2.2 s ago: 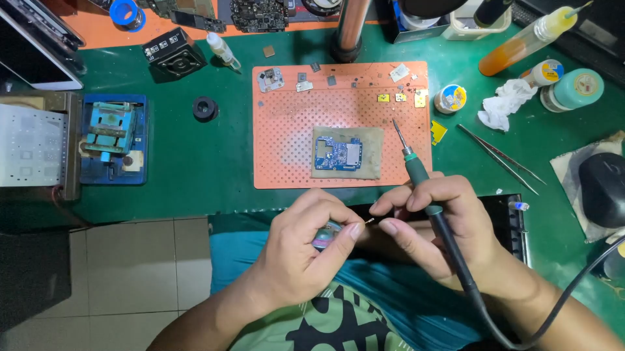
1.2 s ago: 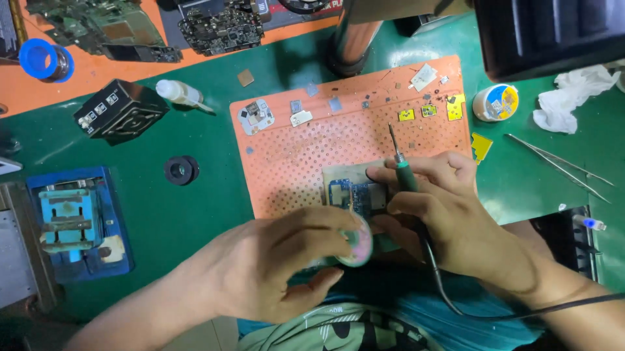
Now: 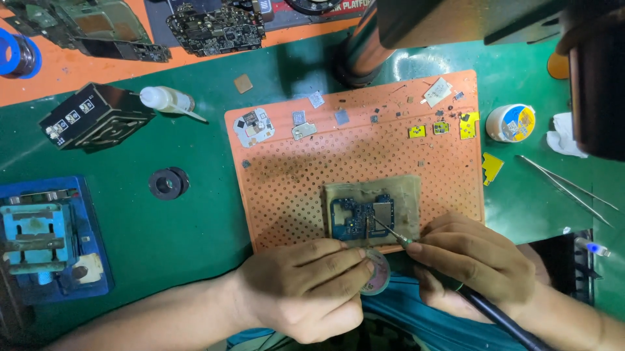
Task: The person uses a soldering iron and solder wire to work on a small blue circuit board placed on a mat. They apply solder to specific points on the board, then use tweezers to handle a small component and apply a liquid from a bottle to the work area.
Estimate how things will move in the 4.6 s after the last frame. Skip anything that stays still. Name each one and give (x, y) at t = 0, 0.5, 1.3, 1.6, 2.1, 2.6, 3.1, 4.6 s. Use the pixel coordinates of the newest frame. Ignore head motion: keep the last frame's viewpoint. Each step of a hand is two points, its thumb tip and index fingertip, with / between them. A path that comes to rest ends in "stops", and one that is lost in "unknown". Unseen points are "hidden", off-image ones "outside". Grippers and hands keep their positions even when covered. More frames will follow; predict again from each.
green and black soldering iron: (461, 286) (457, 291) (468, 289) (458, 291) (443, 286) (440, 285) stops
right hand: (410, 273)/(411, 247) (407, 276)/(408, 262) (424, 280)/(427, 262) (422, 290)/(418, 262) (403, 275)/(406, 252) (402, 272)/(400, 250) (397, 268)/(391, 252) (397, 266)/(395, 253)

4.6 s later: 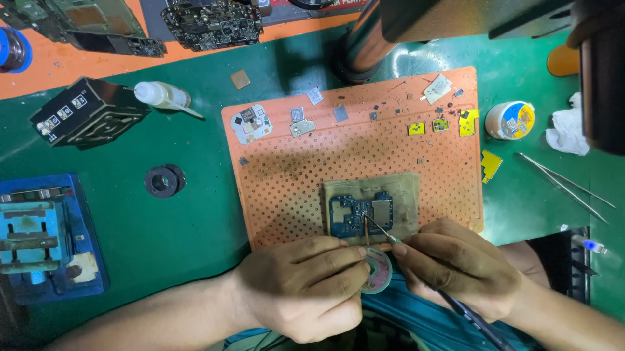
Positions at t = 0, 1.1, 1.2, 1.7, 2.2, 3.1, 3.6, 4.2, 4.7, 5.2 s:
right hand: (397, 264)/(396, 251) (396, 277)/(395, 254) (396, 275)/(395, 253) (397, 277)/(395, 252) (396, 275)/(395, 253) (394, 273)/(393, 254) (393, 271)/(393, 252) (393, 269)/(393, 252) (392, 270)/(393, 252) (393, 275)/(393, 253)

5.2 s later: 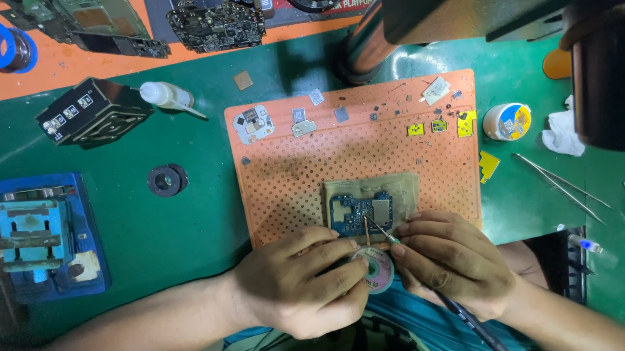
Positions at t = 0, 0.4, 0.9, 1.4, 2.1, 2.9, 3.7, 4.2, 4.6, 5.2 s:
green and black soldering iron: (435, 287) (435, 288) (446, 286) (439, 286) (438, 285) (438, 286) (473, 284) (420, 245) (432, 251) (459, 289)
round spool of copper solder wick: (372, 271) (373, 272) (375, 271) (373, 270) (374, 269) (374, 269) (374, 279) (350, 289) (356, 289) (379, 280)
left hand: (366, 289)/(356, 288) (369, 293)/(357, 287) (368, 295)/(359, 287) (368, 293)/(356, 287) (368, 289)/(356, 286) (369, 288)/(358, 286) (360, 299)/(353, 294) (333, 314)/(337, 304) (341, 313)/(344, 306) (368, 307)/(364, 296)
right hand: (393, 273)/(392, 251) (394, 272)/(394, 252) (403, 270)/(407, 251) (393, 268)/(397, 248) (396, 266)/(396, 249) (394, 267)/(396, 249) (431, 275)/(432, 251) (379, 239)/(392, 231) (371, 251)/(399, 243) (431, 294)/(430, 258)

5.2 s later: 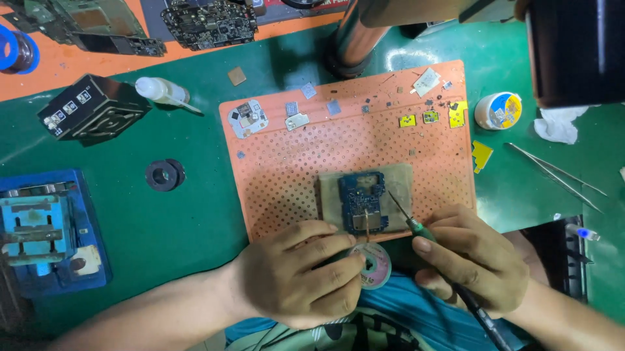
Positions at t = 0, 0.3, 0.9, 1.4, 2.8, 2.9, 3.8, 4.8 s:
left hand: (357, 292)/(354, 281) (359, 283)/(352, 276) (359, 275)/(346, 274) stops
right hand: (422, 280)/(420, 244) (408, 260)/(408, 237) (402, 264)/(395, 242) (403, 263)/(394, 241) (400, 258)/(393, 242) stops

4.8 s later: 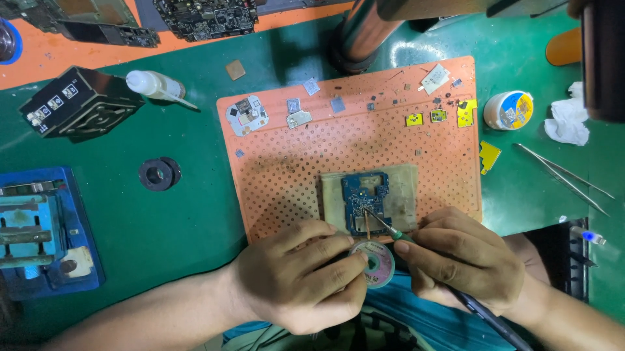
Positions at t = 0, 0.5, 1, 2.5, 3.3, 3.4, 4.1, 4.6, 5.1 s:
green and black soldering iron: (448, 282) (449, 283) (480, 262) (462, 290) (436, 236) (420, 226) (414, 215) (425, 229) (391, 202)
round spool of copper solder wick: (372, 265) (373, 267) (366, 266) (353, 298) (324, 329) (326, 331) (338, 302) (329, 310) (329, 320)
small blue circuit board: (366, 204) (366, 204) (366, 204) (366, 204) (369, 206) (369, 204) (355, 207) (351, 192) (345, 196)
left hand: (365, 280)/(351, 282) (370, 283)/(356, 282) (349, 295)/(352, 284) (338, 324)/(338, 314) (313, 343)/(303, 341) (311, 350)/(305, 343) (316, 326)/(322, 319) (318, 327)/(311, 326) (313, 336)/(309, 335)
right hand: (405, 266)/(400, 249) (408, 281)/(401, 251) (449, 263)/(445, 231) (440, 302)/(421, 270) (386, 259)/(395, 237) (378, 251)/(382, 225) (380, 261)/(388, 228) (362, 243)/(393, 249) (376, 211)/(367, 201)

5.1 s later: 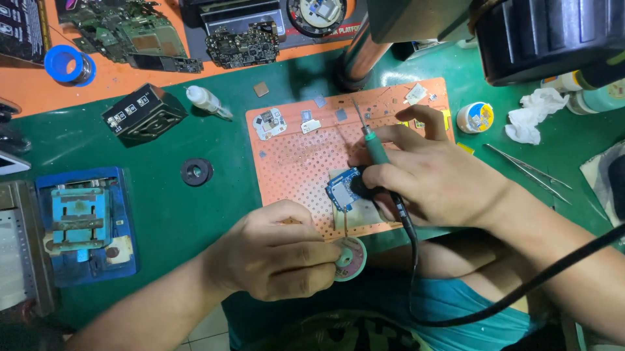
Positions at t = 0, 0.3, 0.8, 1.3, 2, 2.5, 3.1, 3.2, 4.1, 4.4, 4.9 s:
green and black soldering iron: (388, 182) (419, 203) (571, 232) (486, 232) (475, 233) (454, 244) (431, 245) (431, 245) (431, 248) stops
round spool of copper solder wick: (346, 258) (361, 260) (374, 249) (372, 243) (374, 244) (373, 235) (370, 226) stops
small blue circuit board: (350, 187) (369, 201) stops
left hand: (334, 269)/(331, 272) (350, 272)/(346, 274) (368, 255)/(359, 263) (369, 252)/(359, 257) (369, 253)/(359, 259) (365, 244)/(347, 254) (362, 234)/(350, 245) stops
right hand: (376, 191)/(369, 182) (387, 224)/(393, 207) (617, 253)/(564, 261) (448, 239)/(444, 207) (439, 235)/(444, 221) (419, 251)/(419, 223) (401, 242)/(400, 220) (401, 244)/(400, 221) (402, 243)/(396, 223) (399, 240)/(392, 221) (395, 234)/(392, 222)

